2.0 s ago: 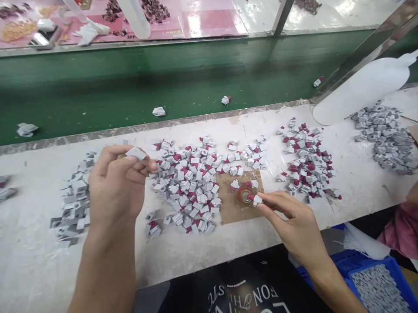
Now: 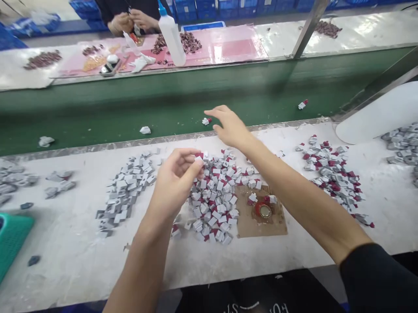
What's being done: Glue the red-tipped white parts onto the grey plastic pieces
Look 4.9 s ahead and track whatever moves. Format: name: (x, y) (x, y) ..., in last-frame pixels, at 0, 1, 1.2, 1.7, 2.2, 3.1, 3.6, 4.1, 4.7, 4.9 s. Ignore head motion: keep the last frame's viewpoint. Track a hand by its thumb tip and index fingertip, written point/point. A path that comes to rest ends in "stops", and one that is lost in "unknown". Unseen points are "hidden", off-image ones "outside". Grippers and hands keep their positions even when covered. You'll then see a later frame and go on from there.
red-tipped white part: (200, 156) (98, 142) stops
red-tipped white part: (206, 121) (294, 173) (283, 191) (274, 222) (272, 219) (285, 212) (277, 211) (270, 214) (203, 162) (201, 141)
red-tipped white part: (302, 104) (302, 104) (302, 104) (302, 104) (302, 104) (302, 104) (302, 104) (302, 104) (302, 104) (202, 118)
grey plastic piece: (198, 160) (93, 143) stops
grey plastic piece: hidden hidden hidden hidden hidden (168, 191) (248, 200) (258, 209) (200, 164) (198, 143)
left hand: (205, 160)/(201, 154) (249, 143)/(251, 133) (271, 188)/(282, 190) (192, 194)/(196, 186) (162, 183)/(160, 183) (174, 196)/(167, 194) (256, 208)/(251, 197) (274, 219)/(267, 209) (212, 168)/(207, 159) (206, 145)/(201, 141)
right hand: (216, 128)/(203, 117) (297, 175)/(291, 168) (285, 192)/(282, 183) (280, 225)/(273, 218) (278, 221)/(271, 217) (284, 212)/(282, 205) (278, 207)/(273, 198) (270, 211)/(266, 204) (225, 134)/(210, 124) (199, 117)/(195, 111)

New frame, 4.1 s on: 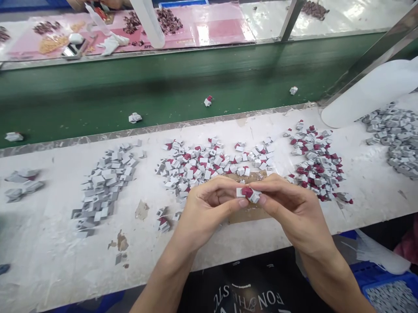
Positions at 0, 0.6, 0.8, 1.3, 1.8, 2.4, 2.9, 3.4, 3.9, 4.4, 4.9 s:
red-tipped white part: (251, 195) (189, 151) (186, 131) (220, 107) (41, 134) stops
red-tipped white part: (208, 102) (208, 102) (182, 103) (260, 119) (249, 157) (234, 206) (257, 202) (258, 202) (255, 201) (254, 195) (189, 161)
grey plastic piece: (240, 192) (186, 153) (184, 133) (216, 108) (35, 135) stops
grey plastic piece: hidden hidden hidden hidden hidden hidden hidden (146, 191) (234, 196) (243, 193) (184, 162)
left hand: (257, 202)/(251, 193) (195, 156)/(189, 147) (188, 133)/(184, 128) (216, 107)/(213, 102) (256, 168)/(259, 159) (200, 191)/(202, 187) unknown
right hand: (255, 194)/(250, 188) (209, 121)/(194, 111) (182, 104)/(177, 98) (254, 123)/(258, 128) (258, 158)/(256, 154) (253, 203)/(246, 197) (265, 203)/(259, 198) (264, 203)/(258, 198) (262, 195)/(258, 187) (253, 194)/(250, 187) (204, 131)/(192, 124)

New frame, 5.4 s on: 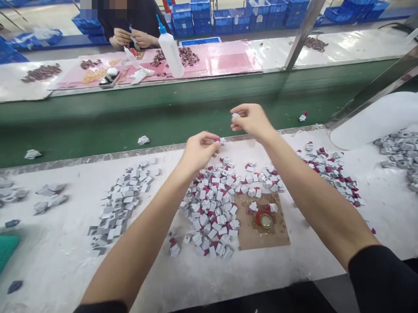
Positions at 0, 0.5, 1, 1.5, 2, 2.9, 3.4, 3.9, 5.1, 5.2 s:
red-tipped white part: (221, 141) (243, 126) (122, 161) stops
red-tipped white part: (235, 117) (317, 177) (284, 223) (282, 230) (276, 229) (274, 232) (287, 230) (285, 233) (235, 130) (229, 132)
red-tipped white part: (303, 116) (303, 116) (303, 116) (303, 116) (303, 116) (303, 116) (303, 116) (303, 116) (286, 196) (291, 214)
grey plastic piece: (217, 143) (240, 127) (117, 163) stops
grey plastic piece: hidden hidden hidden hidden (122, 210) (170, 220) (260, 227) (273, 226) (231, 132) (225, 134)
left hand: (221, 144)/(221, 142) (248, 125)/(251, 122) (286, 218)/(282, 221) (139, 209)/(132, 200) (134, 197)/(129, 201) (167, 218)/(169, 211) (262, 225)/(261, 217) (284, 231)/(280, 222) (240, 128)/(233, 124) (232, 134)/(228, 128)
right hand: (231, 122)/(228, 117) (320, 174)/(312, 172) (280, 226)/(276, 213) (291, 234)/(284, 227) (283, 232)/(277, 229) (283, 234)/(276, 233) (289, 225)/(286, 216) (279, 225)/(278, 219) (278, 199)/(279, 189) (287, 215)/(289, 206)

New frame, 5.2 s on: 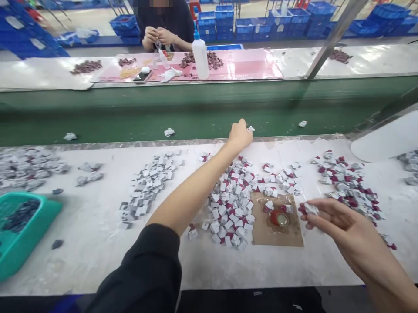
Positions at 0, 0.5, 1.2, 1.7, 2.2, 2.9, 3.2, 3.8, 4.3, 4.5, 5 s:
red-tipped white part: (251, 130) (179, 139) stops
red-tipped white part: (308, 209) (308, 212) (299, 218) (303, 218) (327, 210) (286, 198) (241, 148) (266, 127) (262, 130) stops
red-tipped white part: (302, 123) (302, 123) (302, 123) (302, 123) (302, 123) (302, 123) (302, 123) (314, 160) (327, 191) (300, 233) (302, 224)
grey plastic piece: (249, 130) (174, 140) stops
grey plastic piece: hidden (158, 180) (181, 188) (180, 187) (294, 202) (270, 198) (235, 151) (262, 129) (256, 131) stops
left hand: (251, 132)/(248, 126) (177, 173)/(167, 177) (190, 193)/(185, 190) (190, 191)/(184, 188) (295, 207)/(295, 204) (272, 201)/(274, 197) (241, 154)/(240, 148) (262, 131)/(264, 125) (298, 198)/(302, 199) (282, 229)/(285, 229) (162, 187)/(159, 182)
right hand: (304, 209)/(304, 203) (304, 218)/(303, 210) (295, 223)/(289, 215) (297, 222)/(289, 218) (312, 210)/(308, 204) (277, 199)/(269, 193) (248, 130)/(237, 122) (297, 164)/(299, 158) (304, 201)/(303, 194) (289, 235)/(281, 226) (304, 228)/(302, 225)

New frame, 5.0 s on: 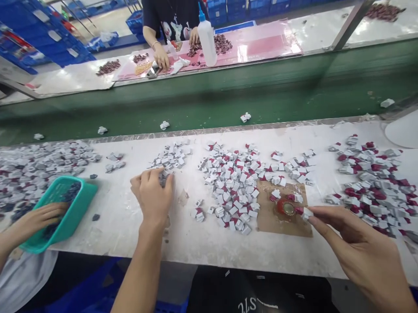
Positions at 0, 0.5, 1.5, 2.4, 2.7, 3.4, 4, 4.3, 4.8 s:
red-tipped white part: (304, 212) (303, 208) (338, 199) (296, 124) (270, 110) (246, 118) stops
red-tipped white part: (387, 103) (387, 103) (387, 103) hidden hidden (319, 212) (317, 209) (307, 209) (312, 208)
grey plastic piece: (163, 179) (194, 186) (306, 195) (297, 124) (268, 110) (242, 120) stops
grey plastic piece: hidden hidden hidden hidden hidden (168, 171) (209, 172) (250, 180) (287, 186)
left hand: (171, 173)/(169, 169) (192, 192)/(192, 184) (297, 202)/(301, 197) (268, 139)/(270, 135) (265, 115)/(264, 114) (176, 169)/(171, 165) (211, 175)/(202, 171) (246, 185)/(236, 178) (284, 191)/(283, 188)
right hand: (311, 218)/(310, 216) (307, 215)/(302, 218) (314, 206)/(311, 196) (309, 119)/(300, 110) unknown

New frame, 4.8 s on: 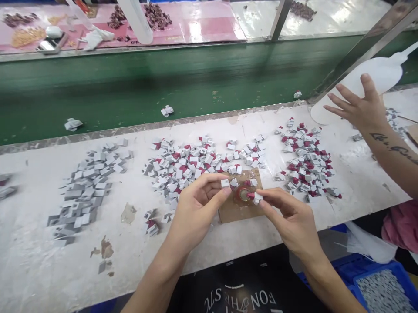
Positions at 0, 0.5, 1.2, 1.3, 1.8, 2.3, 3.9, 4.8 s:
red-tipped white part: (255, 197) (270, 187) (246, 163) (245, 156) (186, 100) (176, 110) (110, 117) (110, 117)
red-tipped white part: (298, 95) (298, 95) (298, 95) (298, 95) (298, 95) (236, 101) (260, 196) (263, 196)
grey plastic piece: (225, 183) (259, 186) (238, 163) (236, 156) (183, 101) (172, 113) (104, 121) (104, 121)
grey plastic piece: hidden hidden hidden hidden hidden hidden (111, 181) (232, 185)
left hand: (233, 185)/(233, 181) (265, 191)/(268, 184) (247, 170)/(248, 165) (243, 159)/(243, 153) (186, 100)/(183, 102) (181, 108)/(175, 109) (113, 177)/(116, 175) (240, 192)/(238, 183)
right hand: (258, 198)/(255, 194) (271, 189)/(268, 181) (247, 168)/(242, 161) (252, 160)/(247, 152) (274, 111)/(271, 108) (244, 112)/(243, 107) (266, 193)/(265, 189) (264, 193)/(263, 188)

